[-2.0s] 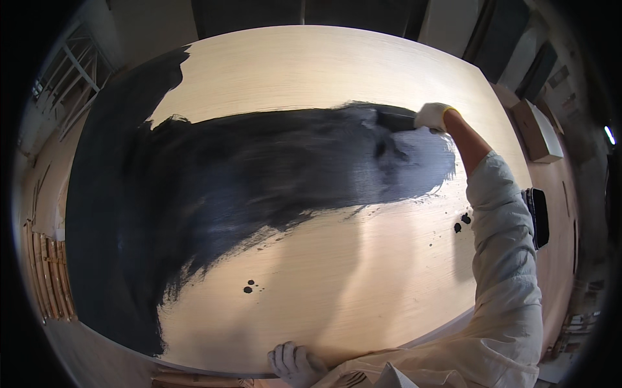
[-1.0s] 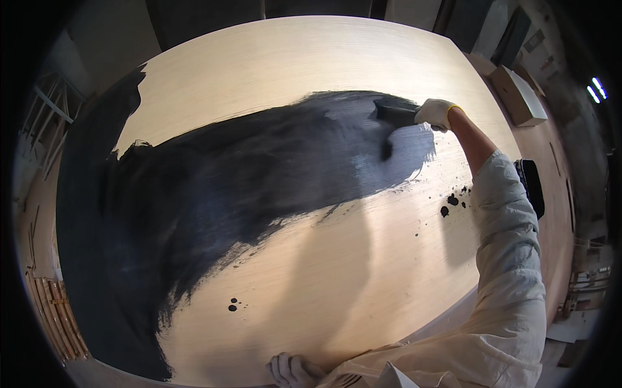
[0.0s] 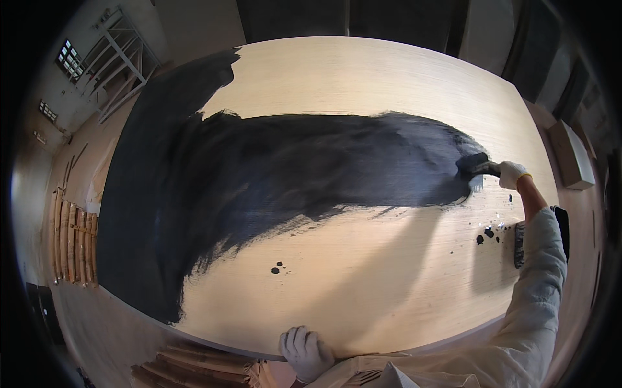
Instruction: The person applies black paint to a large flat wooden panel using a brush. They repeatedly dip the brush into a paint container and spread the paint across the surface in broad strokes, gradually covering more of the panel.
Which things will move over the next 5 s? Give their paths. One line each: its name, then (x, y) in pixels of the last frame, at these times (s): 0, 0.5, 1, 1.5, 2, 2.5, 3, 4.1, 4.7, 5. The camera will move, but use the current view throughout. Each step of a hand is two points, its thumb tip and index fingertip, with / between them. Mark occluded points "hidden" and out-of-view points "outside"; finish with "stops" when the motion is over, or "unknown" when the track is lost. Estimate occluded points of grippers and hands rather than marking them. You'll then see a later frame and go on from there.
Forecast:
wide black paint brush: (476, 166) (424, 235) (581, 235) hidden hidden hidden hidden hidden (570, 237) (513, 270)
left hand: (317, 341)/(316, 335) (318, 336)/(313, 329) (303, 323)/(299, 317) (346, 323)/(343, 316) (351, 320)/(348, 314) (347, 317)/(342, 312) (353, 318)/(348, 314) (357, 318)/(352, 314) (356, 322)/(352, 318) (364, 323)/(361, 319)
right hand: (506, 180)/(491, 169) (459, 254)/(443, 231) (583, 265)/(587, 243) (543, 237)/(542, 228) (543, 230)/(541, 223) (558, 239)/(555, 229) (539, 216)/(538, 207) (552, 228)/(553, 222) (574, 262)/(573, 246) (527, 290)/(528, 272)

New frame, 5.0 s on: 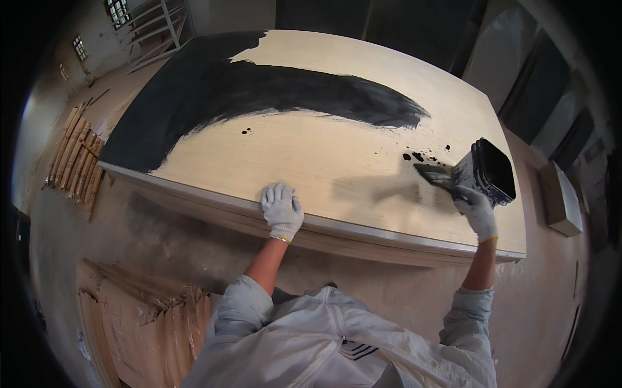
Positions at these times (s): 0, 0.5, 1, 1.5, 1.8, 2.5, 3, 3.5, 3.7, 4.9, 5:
wide black paint brush: (439, 179) (284, 161) (223, 145) (290, 166) (334, 179) (343, 201) (289, 127) (234, 147) (211, 133) (255, 160) (290, 156)
left hand: (296, 198)/(293, 190) (213, 223)/(209, 208) (203, 233)/(200, 218) (222, 217)/(213, 195) (219, 218)/(212, 195) (219, 221)/(211, 196) (199, 236)/(192, 215) (192, 243)/(190, 232) (199, 260)/(201, 257) (201, 278)/(205, 279) (203, 279)/(207, 280)
right hand: (459, 202)/(459, 188) (284, 189)/(291, 174) (228, 158)/(235, 156) (294, 195)/(299, 184) (340, 203)/(344, 193) (347, 231)/(354, 212) (290, 142)/(295, 138) (241, 160)/(248, 151) (217, 148)/(224, 141) (269, 173)/(276, 170) (299, 168)/(307, 164)

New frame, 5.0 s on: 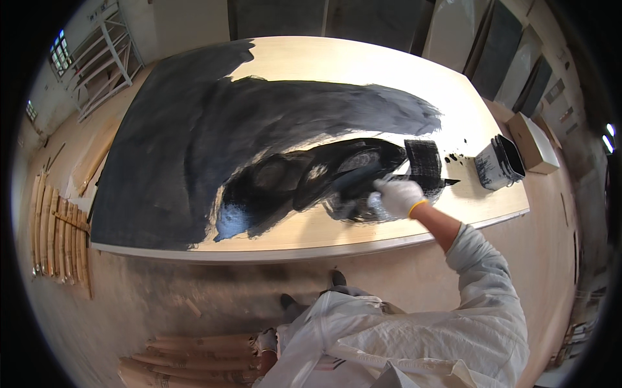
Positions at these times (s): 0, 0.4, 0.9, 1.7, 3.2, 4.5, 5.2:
wide black paint brush: (365, 184) (375, 151) (392, 152) (422, 141) (403, 149) (302, 150) (272, 161)
left hand: (270, 327)/(273, 326) (276, 327)/(278, 327) (276, 323)/(280, 324) (292, 328)/(295, 330) (274, 329)/(275, 326) (267, 334)/(266, 331) (270, 330)/(273, 329)
right hand: (384, 195)/(383, 189) (389, 170)/(386, 162) (415, 168)/(410, 164) (442, 154)/(433, 146) (415, 158)/(411, 149) (324, 165)/(315, 152) (291, 172)/(282, 157)

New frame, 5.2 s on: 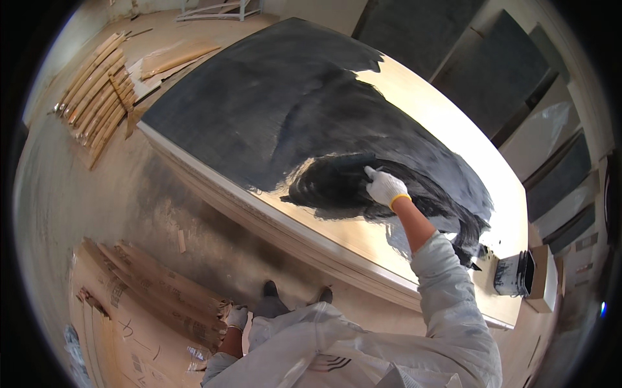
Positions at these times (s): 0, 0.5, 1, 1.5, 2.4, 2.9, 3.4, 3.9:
wide black paint brush: (356, 166) (312, 172) (281, 192) (341, 203) (277, 189) (287, 203) (282, 201) (356, 235)
left hand: (246, 308)/(248, 308) (247, 320)/(249, 320) (256, 321)/(257, 320) (302, 346)/(302, 344) (289, 350)/(288, 348) (298, 350)/(297, 348) (288, 354)/(286, 351) (308, 354)/(306, 351)
right hand: (367, 184)/(364, 167) (340, 186)/(331, 168) (324, 197)/(305, 182) (368, 181)/(348, 187) (303, 156)/(286, 171) (310, 165)/(296, 184) (307, 166)/(290, 183) (379, 205)/(362, 218)

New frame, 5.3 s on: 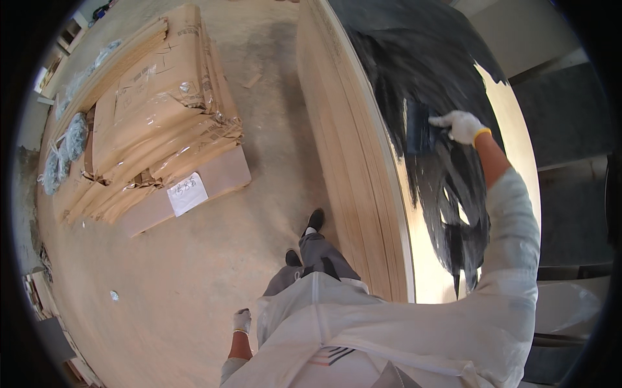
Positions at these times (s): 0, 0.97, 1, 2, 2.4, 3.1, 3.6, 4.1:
wide black paint brush: (419, 126) (387, 101) (383, 96) (411, 170) (446, 205) (430, 224) (418, 230) (430, 247)
left hand: (247, 308)/(250, 306) (248, 283)/(248, 280) (247, 283)/(248, 279) (243, 288)/(244, 285) (255, 301)/(256, 298) (249, 297)/(251, 293) (248, 303)/(251, 300) (269, 302)/(270, 297)
right hand: (451, 134)/(431, 121) (432, 98)/(404, 96) (426, 91)/(398, 89) (454, 173)/(428, 168) (472, 215)/(454, 203) (465, 227)/(444, 220) (460, 233)/(436, 229) (469, 246)/(445, 243)

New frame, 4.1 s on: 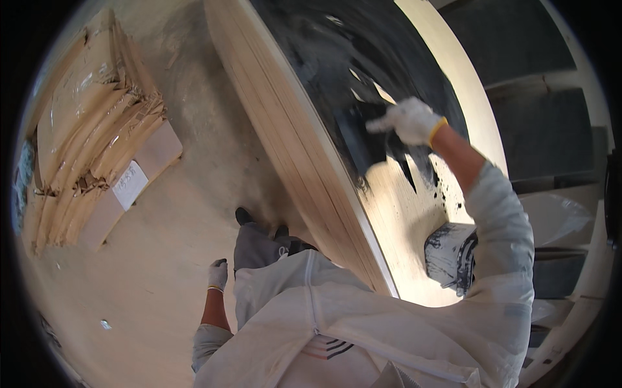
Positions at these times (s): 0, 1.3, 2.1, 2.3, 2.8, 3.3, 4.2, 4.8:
wide black paint brush: (358, 136) (375, 171) (371, 193) (378, 217) (388, 227) (385, 174) (342, 147) (340, 165)
left hand: (224, 262)/(224, 257) (220, 284)/(220, 279) (231, 284)/(232, 280) (226, 273)/(226, 268) (220, 279)/(221, 274) (194, 205)/(197, 197) (296, 160)/(317, 139) (301, 175)/(320, 157)
right hand: (402, 124)/(374, 128) (417, 153)/(389, 156) (406, 186)/(385, 190) (405, 206)/(391, 208) (411, 224)/(402, 223) (404, 213)/(403, 182) (306, 165)/(322, 147) (388, 265)/(392, 251)

